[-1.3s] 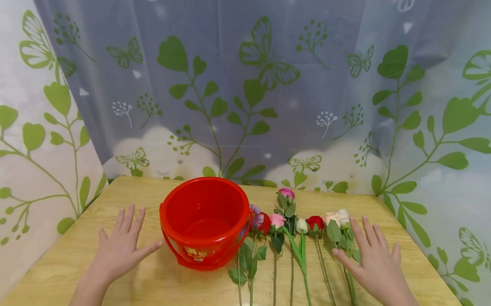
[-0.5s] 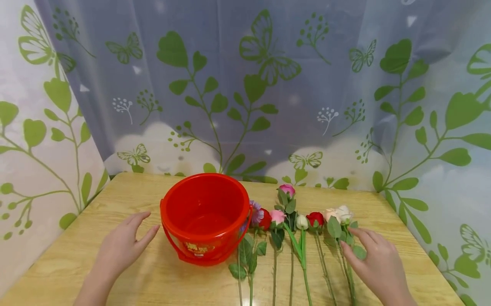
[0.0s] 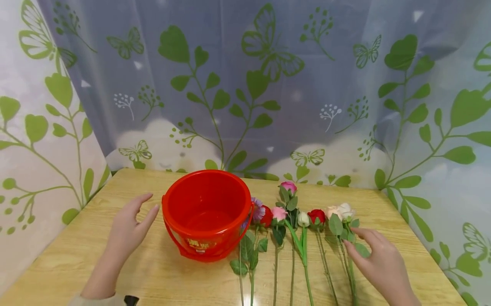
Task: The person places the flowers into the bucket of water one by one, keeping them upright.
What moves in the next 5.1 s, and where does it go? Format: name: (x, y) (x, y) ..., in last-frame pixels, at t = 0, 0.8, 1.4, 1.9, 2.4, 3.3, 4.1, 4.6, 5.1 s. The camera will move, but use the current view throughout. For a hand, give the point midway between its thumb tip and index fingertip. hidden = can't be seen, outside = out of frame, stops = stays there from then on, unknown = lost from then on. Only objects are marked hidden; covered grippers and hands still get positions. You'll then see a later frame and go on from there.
peach rose: (338, 238) (338, 238) (338, 238) (338, 238) (338, 238) (338, 238) (340, 239) (346, 239) (348, 235)
left hand: (160, 199) (175, 193) stops
right hand: (341, 232) (344, 239) (341, 249) (339, 253) (339, 255) (340, 254) (341, 252) (344, 247) (348, 239)

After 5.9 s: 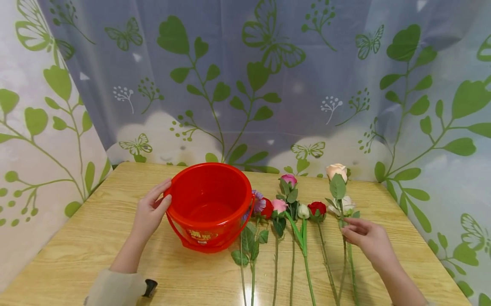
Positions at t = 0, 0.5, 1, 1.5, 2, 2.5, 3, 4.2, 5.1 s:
peach rose: (341, 213) (340, 209) (337, 207) (335, 204) (328, 197) (323, 190) (314, 182) (315, 147) (284, 151)
right hand: (338, 220) (335, 216) (332, 214) (328, 211) (320, 207) (315, 200) (307, 191) (307, 153) (278, 156)

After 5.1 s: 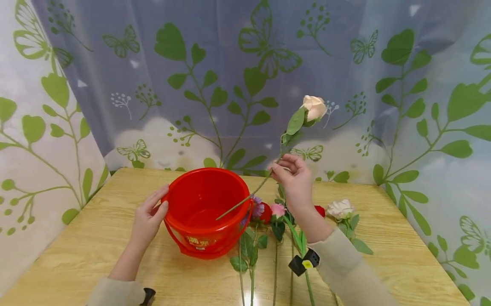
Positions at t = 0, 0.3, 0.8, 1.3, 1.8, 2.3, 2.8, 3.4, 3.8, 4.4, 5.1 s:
peach rose: (282, 155) (264, 163) (244, 174) (238, 179) (233, 180) (230, 181) (228, 184) (226, 187) (224, 188) (213, 176) (213, 176)
right hand: (275, 160) (260, 167) (243, 177) (237, 182) (232, 185) (230, 186) (227, 187) (226, 189) (225, 190) (228, 190) (245, 193)

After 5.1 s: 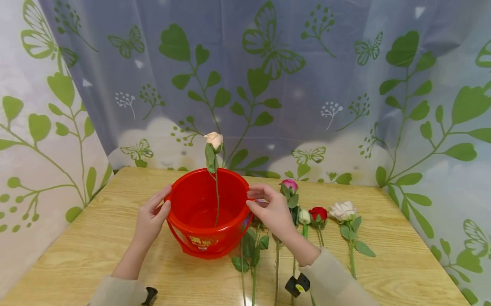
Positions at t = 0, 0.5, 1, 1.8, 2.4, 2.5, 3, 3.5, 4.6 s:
right hand: (247, 194) (261, 197) (273, 203) (284, 210) (291, 214) (293, 215) (302, 219) (316, 223) (353, 230)

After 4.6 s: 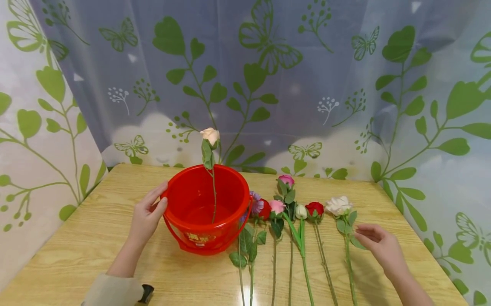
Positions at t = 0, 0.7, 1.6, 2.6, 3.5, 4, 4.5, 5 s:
large white rose: (347, 241) (347, 241) (347, 241) (345, 239) (349, 224) (346, 214) (337, 208) (328, 196)
right hand: (349, 225) (350, 236) (343, 250) (341, 251) (346, 236) (342, 221) (332, 211) (320, 202)

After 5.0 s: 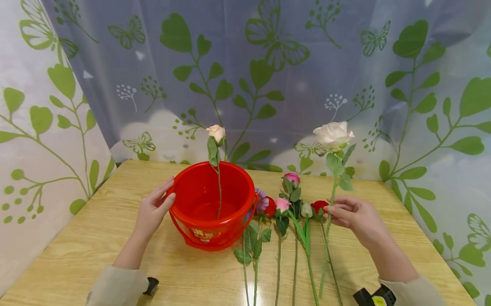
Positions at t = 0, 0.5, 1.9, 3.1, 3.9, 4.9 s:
large white rose: (333, 195) (322, 189) (316, 163) (292, 154) (250, 169) (235, 168)
right hand: (326, 201) (313, 195) (307, 166) (281, 157) (243, 178) (231, 179)

